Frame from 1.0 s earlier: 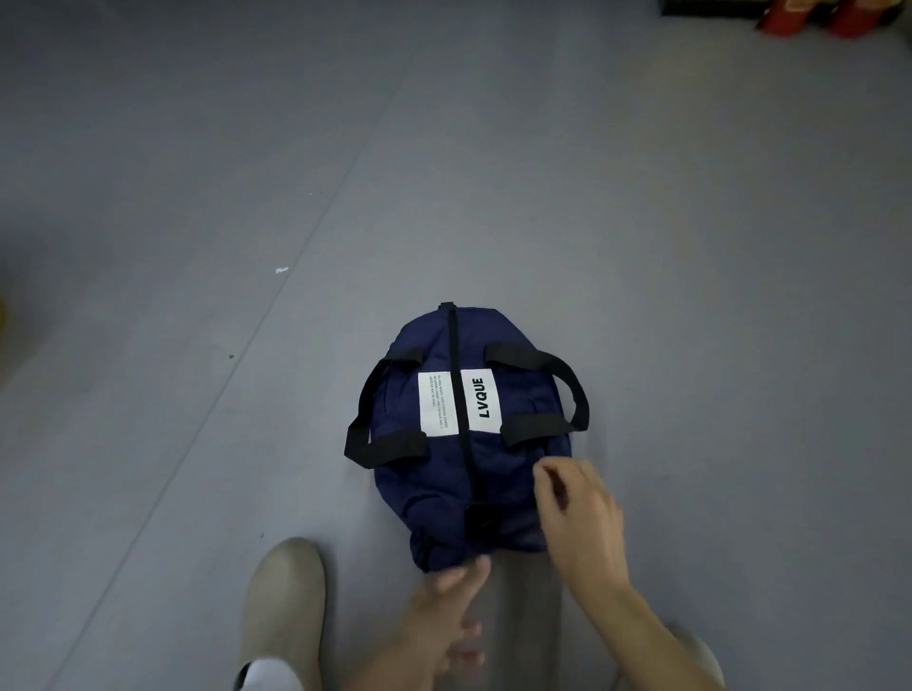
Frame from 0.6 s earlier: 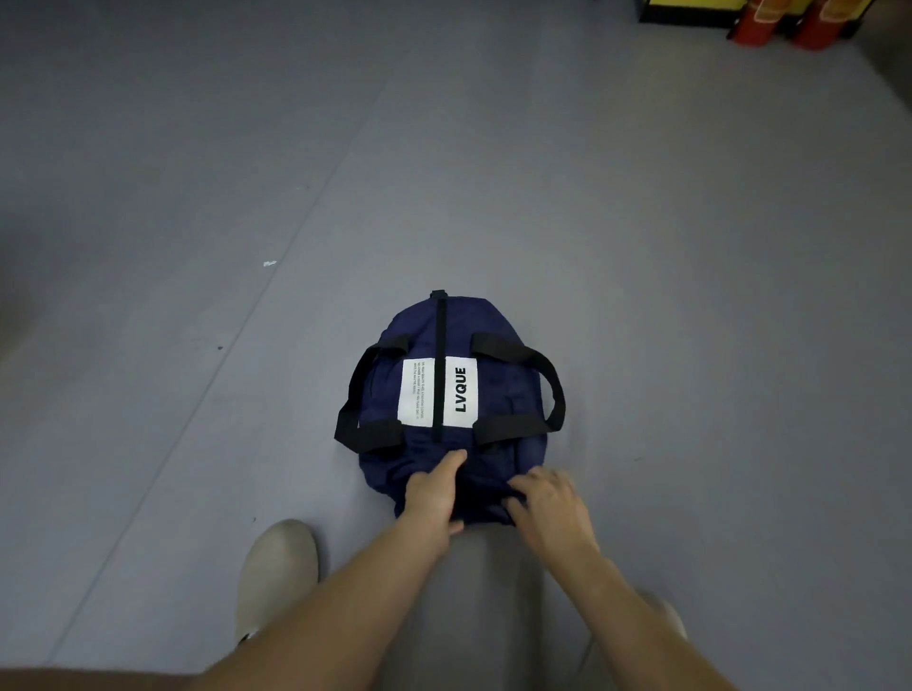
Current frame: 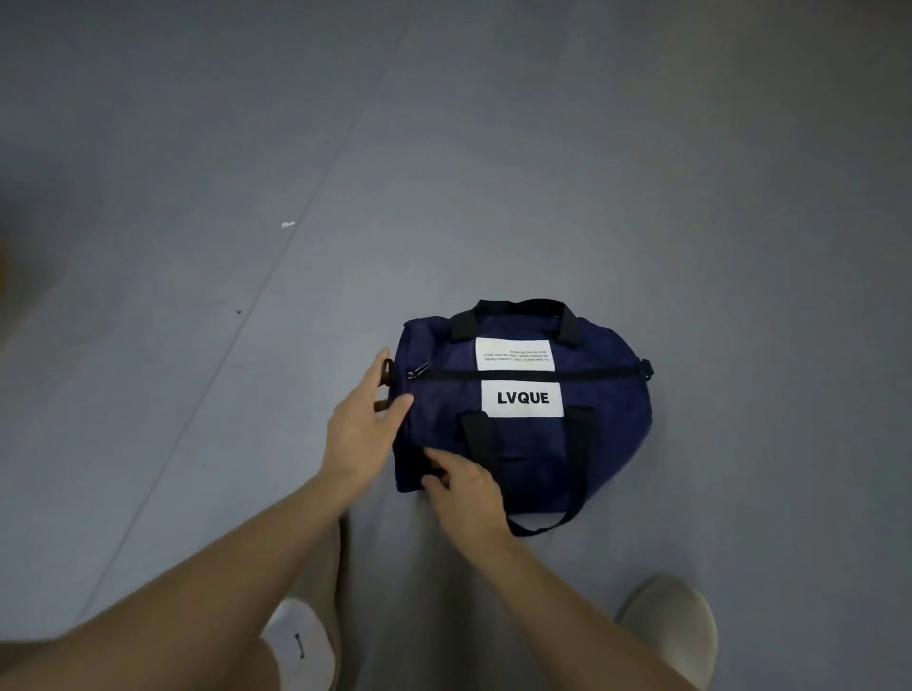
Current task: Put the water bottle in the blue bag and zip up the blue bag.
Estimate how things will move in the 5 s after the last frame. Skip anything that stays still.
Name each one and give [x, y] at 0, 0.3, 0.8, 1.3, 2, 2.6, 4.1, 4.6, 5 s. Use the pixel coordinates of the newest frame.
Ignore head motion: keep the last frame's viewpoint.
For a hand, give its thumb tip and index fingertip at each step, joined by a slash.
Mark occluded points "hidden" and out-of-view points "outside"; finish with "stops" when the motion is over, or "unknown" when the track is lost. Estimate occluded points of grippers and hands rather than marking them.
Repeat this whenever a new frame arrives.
navy blue duffel bag: [519, 407] [516, 407] [515, 406] [519, 404] [518, 405] [489, 381] [465, 364] stops
left hand: [408, 394]/[387, 348] [414, 471]/[422, 437] [410, 457]/[416, 435] [411, 454]/[416, 431] [485, 472]/[442, 438] [462, 377]/[415, 350] [429, 457]/[471, 417] [438, 434]/[463, 403] [415, 440]/[459, 403]
right hand: [427, 473]/[425, 444] [432, 487]/[439, 470] [430, 467]/[436, 469] [515, 471]/[522, 484] [579, 391]/[570, 369] [594, 416]/[571, 391] [511, 426]/[509, 408] [500, 472]/[507, 460] [437, 467]/[459, 438]

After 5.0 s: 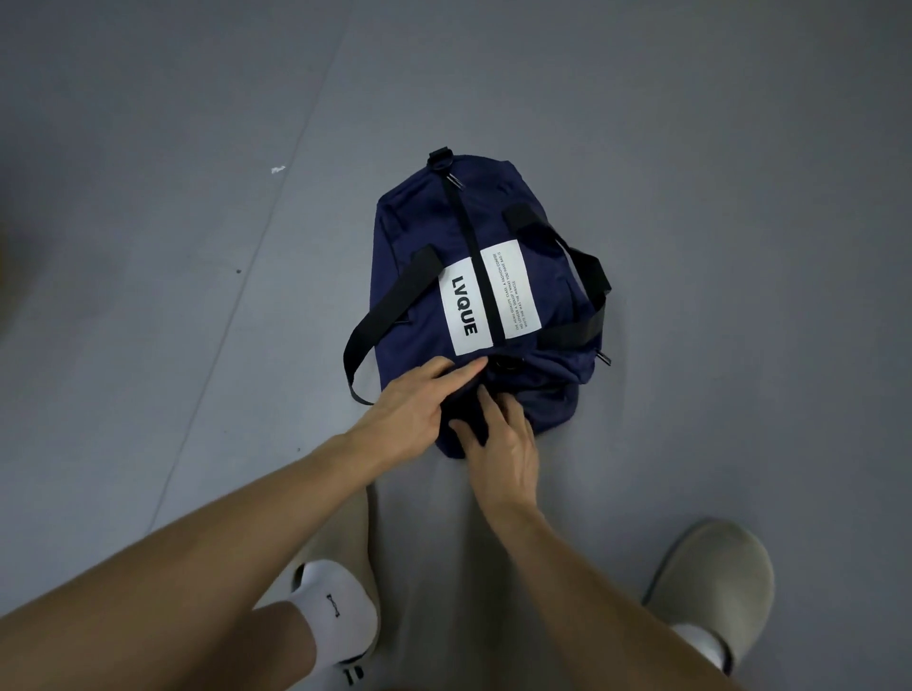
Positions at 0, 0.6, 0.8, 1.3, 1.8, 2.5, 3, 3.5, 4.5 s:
navy blue duffel bag: [483, 302] [482, 301] [476, 302] [470, 304] [464, 309] [492, 292] [480, 286] [486, 279] [474, 275]
left hand: [433, 395]/[478, 350] [442, 394]/[478, 350] [418, 387]/[459, 345] [491, 392]/[497, 347] [499, 417]/[518, 368] [333, 338]/[358, 315] [385, 381]/[395, 350] [379, 366]/[384, 331] [364, 325]/[360, 297]
right hand: [459, 421]/[482, 389] [491, 415]/[486, 415] [569, 397]/[568, 402] [564, 290]/[566, 260] [477, 188]/[458, 163] [613, 296]/[636, 289] [412, 414]/[407, 394] [392, 380]/[412, 369] [489, 347]/[500, 341]

